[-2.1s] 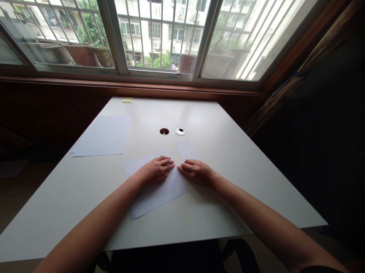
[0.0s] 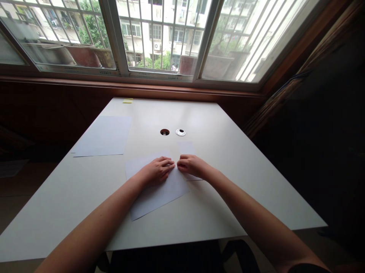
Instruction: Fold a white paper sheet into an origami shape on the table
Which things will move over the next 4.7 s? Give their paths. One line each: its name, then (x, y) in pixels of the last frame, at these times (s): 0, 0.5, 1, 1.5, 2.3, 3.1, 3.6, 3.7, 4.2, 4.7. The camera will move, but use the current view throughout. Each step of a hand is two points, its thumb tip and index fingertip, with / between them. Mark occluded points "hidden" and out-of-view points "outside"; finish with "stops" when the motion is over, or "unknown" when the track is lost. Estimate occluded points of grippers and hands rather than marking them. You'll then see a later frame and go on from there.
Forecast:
narrow white paper strip: (188, 154) (188, 153) (188, 153) (188, 153) (182, 159) (184, 161) (189, 160) stops
left hand: (168, 173)/(178, 166) (164, 160)/(168, 155) (155, 156)/(149, 146) (153, 153)/(150, 155) (157, 154)/(156, 155) (170, 174)/(178, 165) (169, 175)/(177, 166) stops
right hand: (180, 166)/(179, 168) (179, 168)/(179, 167) (176, 172)/(177, 166) (176, 172)/(176, 166) (177, 165)/(174, 166) (179, 165)/(178, 165) (181, 162)/(181, 162) (180, 161)/(180, 162) (192, 154)/(192, 156) (190, 160)/(194, 149)

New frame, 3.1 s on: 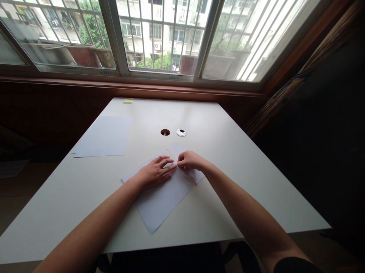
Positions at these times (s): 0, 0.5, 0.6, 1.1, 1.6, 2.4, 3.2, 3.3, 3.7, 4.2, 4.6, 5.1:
square white paper sheet: (157, 187) (157, 188) (157, 188) (158, 188) (158, 187) (154, 187) (154, 187) (154, 187) (156, 182) (163, 163) (165, 162) (171, 162)
narrow white paper strip: (185, 162) (190, 162) (191, 162) (191, 163) (191, 162) (223, 153) (233, 150) stops
left hand: (170, 176)/(179, 166) (170, 177)/(178, 168) (170, 177)/(177, 168) (169, 176)/(177, 169) (169, 175)/(176, 170) (139, 144)/(146, 146) (127, 138)/(132, 142) (131, 142)/(134, 144) (129, 162)/(132, 157) (142, 152)/(143, 146) (146, 156)/(147, 146) (155, 162)/(155, 151)
right hand: (179, 166)/(179, 166) (182, 163)/(182, 164) (181, 162)/(181, 164) (193, 156)/(193, 157) (191, 161)/(195, 150) (228, 151)/(229, 147) (214, 159)/(211, 151) (207, 167)/(202, 157) (182, 208)/(171, 190) (183, 181)/(175, 171) (186, 156)/(185, 146) (188, 153)/(187, 144)

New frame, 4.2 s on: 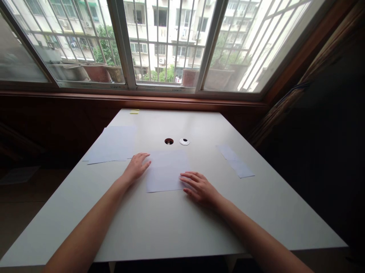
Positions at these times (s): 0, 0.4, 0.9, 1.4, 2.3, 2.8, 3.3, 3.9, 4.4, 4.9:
square white paper sheet: (168, 171) (170, 170) (175, 170) (177, 170) (173, 160) (178, 161) (176, 167) (175, 157) (174, 160) (174, 168)
left hand: (150, 162)/(150, 155) (153, 165)/(153, 156) (161, 170)/(161, 160) (162, 168)/(159, 154) (155, 157)/(156, 159) (155, 161)/(153, 146) (160, 168)/(163, 165) (160, 167)/(162, 167) (159, 159)/(154, 147) (162, 162)/(162, 158)
right hand: (187, 189)/(180, 179) (189, 165)/(188, 156) (191, 162)/(190, 155) (192, 163)/(195, 148) (198, 160)/(200, 147) (195, 166)/(192, 161) (193, 171)/(189, 163) (194, 163)/(189, 165) (191, 169)/(189, 169) (192, 162)/(194, 149)

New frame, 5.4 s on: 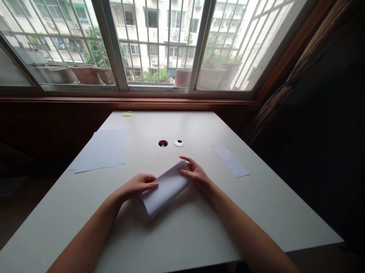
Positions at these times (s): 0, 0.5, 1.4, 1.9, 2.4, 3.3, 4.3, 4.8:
square white paper sheet: (165, 187) (162, 172) (172, 180) (172, 181) (173, 181) (173, 180) (169, 175) (169, 175)
left hand: (159, 185)/(160, 186) (154, 170)/(155, 172) (160, 172)/(161, 175) (161, 173)/(162, 176) (162, 173)/(162, 176) (162, 174)/(163, 176) (158, 170)/(157, 174) (158, 170)/(158, 173)
right hand: (182, 171)/(181, 157) (186, 162)/(189, 151) (174, 175)/(177, 160) (174, 174)/(176, 161) (175, 175)/(176, 161) (174, 174)/(176, 159) stops

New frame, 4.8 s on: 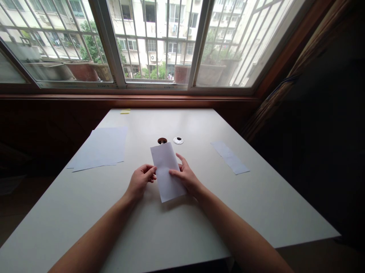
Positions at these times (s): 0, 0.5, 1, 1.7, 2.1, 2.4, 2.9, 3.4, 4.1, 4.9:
square white paper sheet: (168, 172) (173, 166) (173, 165) (177, 161) (177, 162) (177, 162) (175, 165) (166, 176) (164, 180) (165, 181)
left hand: (157, 168)/(156, 171) (163, 173)/(162, 176) (163, 174)/(163, 178) (165, 180)/(165, 184) (166, 184)/(166, 185) (166, 184)/(167, 184) (162, 175)/(164, 176) (153, 164)/(153, 165) (148, 164)/(145, 154) (148, 164)/(147, 157)
right hand: (171, 170)/(177, 154) (176, 166)/(181, 153) (177, 166)/(181, 153) (182, 162)/(184, 152) (181, 163)/(183, 152) (181, 163)/(184, 151) (178, 166)/(181, 152) (169, 176)/(170, 159) (167, 180)/(166, 162) (168, 180)/(167, 161)

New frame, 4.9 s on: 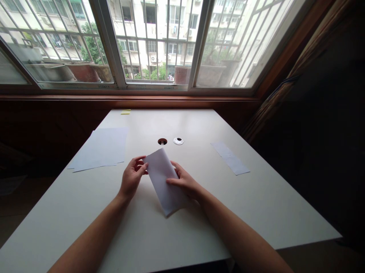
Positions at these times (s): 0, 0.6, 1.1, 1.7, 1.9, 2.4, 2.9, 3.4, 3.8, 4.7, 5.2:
square white paper sheet: (165, 181) (164, 177) (164, 172) (165, 170) (166, 170) (166, 170) (165, 168) (162, 168) (165, 172) stops
left hand: (148, 164)/(147, 157) (146, 163)/(142, 156) (147, 163)/(145, 160) (154, 170)/(154, 171) (155, 171)/(154, 172) (154, 169)/(156, 171) (161, 175)/(163, 176) (158, 174)/(160, 174) (160, 177)/(162, 178) stops
right hand: (168, 181)/(167, 162) (170, 178)/(170, 162) (173, 175)/(172, 161) (175, 174)/(172, 160) (174, 174)/(172, 160) (174, 174)/(172, 160) (173, 173)/(172, 159) (175, 170)/(176, 157) (173, 176)/(170, 176) (174, 177)/(172, 178) (179, 170)/(178, 172)

